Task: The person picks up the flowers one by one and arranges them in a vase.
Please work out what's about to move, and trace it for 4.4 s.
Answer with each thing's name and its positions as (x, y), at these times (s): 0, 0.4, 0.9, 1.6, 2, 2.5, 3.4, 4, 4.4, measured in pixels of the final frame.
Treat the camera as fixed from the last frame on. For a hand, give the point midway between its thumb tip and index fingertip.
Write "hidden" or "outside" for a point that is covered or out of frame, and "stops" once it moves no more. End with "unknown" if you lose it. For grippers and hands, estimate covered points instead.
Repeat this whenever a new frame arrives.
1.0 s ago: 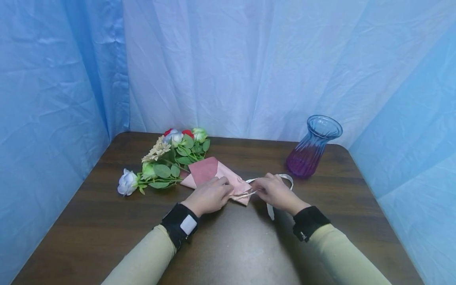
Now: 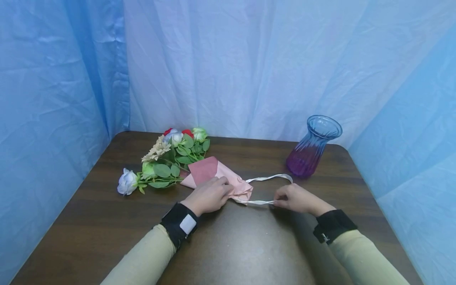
white ribbon: (256, 203) (257, 212) (257, 220) stops
left hand: (229, 193) (227, 195) (225, 196) (221, 194) (221, 189) (218, 190) (225, 169) (218, 167) (210, 180)
right hand: (272, 204) (276, 205) (264, 197) (251, 194) (243, 193) (240, 194) (240, 184) (241, 183) (247, 178)

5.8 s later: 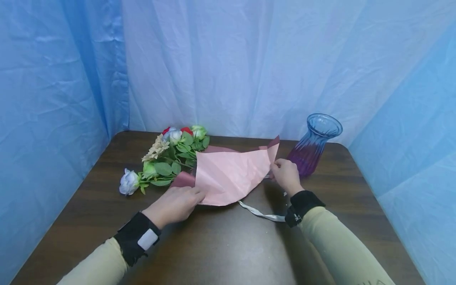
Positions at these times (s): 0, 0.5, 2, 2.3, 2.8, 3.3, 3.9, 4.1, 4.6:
pink wrapping paper: (228, 174) (227, 175) (226, 181) (226, 181) (226, 181) (227, 182) (227, 183) stops
left hand: (197, 204) (195, 211) (195, 187) (199, 188) (205, 187) (218, 197) (235, 207) (239, 211) (236, 217)
right hand: (268, 166) (273, 169) (273, 176) (273, 177) (279, 161) (262, 154) (250, 153) (247, 160) (258, 172)

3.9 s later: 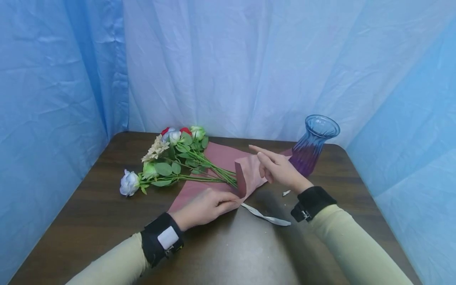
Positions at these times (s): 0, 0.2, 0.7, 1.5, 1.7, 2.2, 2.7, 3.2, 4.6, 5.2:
pink wrapping paper: (228, 181) (228, 182) (228, 185) (231, 187) (233, 187) (236, 189) stops
left hand: (237, 204) (241, 208) (238, 214) (210, 205) stops
right hand: (250, 151) (247, 158) (258, 169) (272, 176) (273, 179) (276, 192) (274, 200) (253, 183) (223, 179) (228, 182)

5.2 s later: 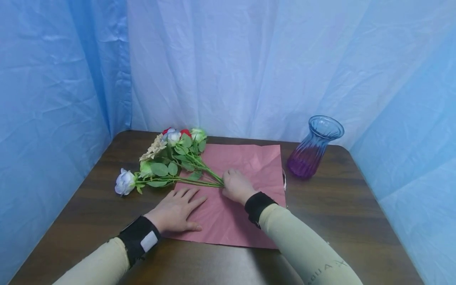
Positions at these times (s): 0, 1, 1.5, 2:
bunch of artificial flowers: (176, 164) (185, 157) (204, 151) (203, 152)
pale blue rose with leafy stem: (186, 151) (193, 145) (215, 141) (214, 141)
left hand: (203, 211) (203, 211) (204, 211) (186, 209)
right hand: (224, 185) (229, 180) (249, 178) (249, 180)

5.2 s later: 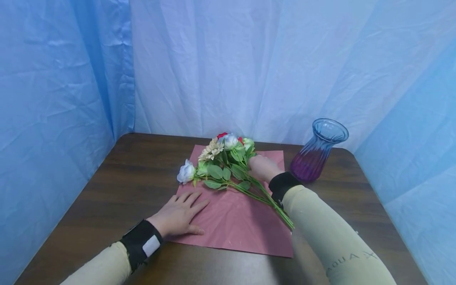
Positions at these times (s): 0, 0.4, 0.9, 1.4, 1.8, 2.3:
right hand: (248, 174) (248, 174) (252, 170) (256, 168) (257, 165) (260, 161)

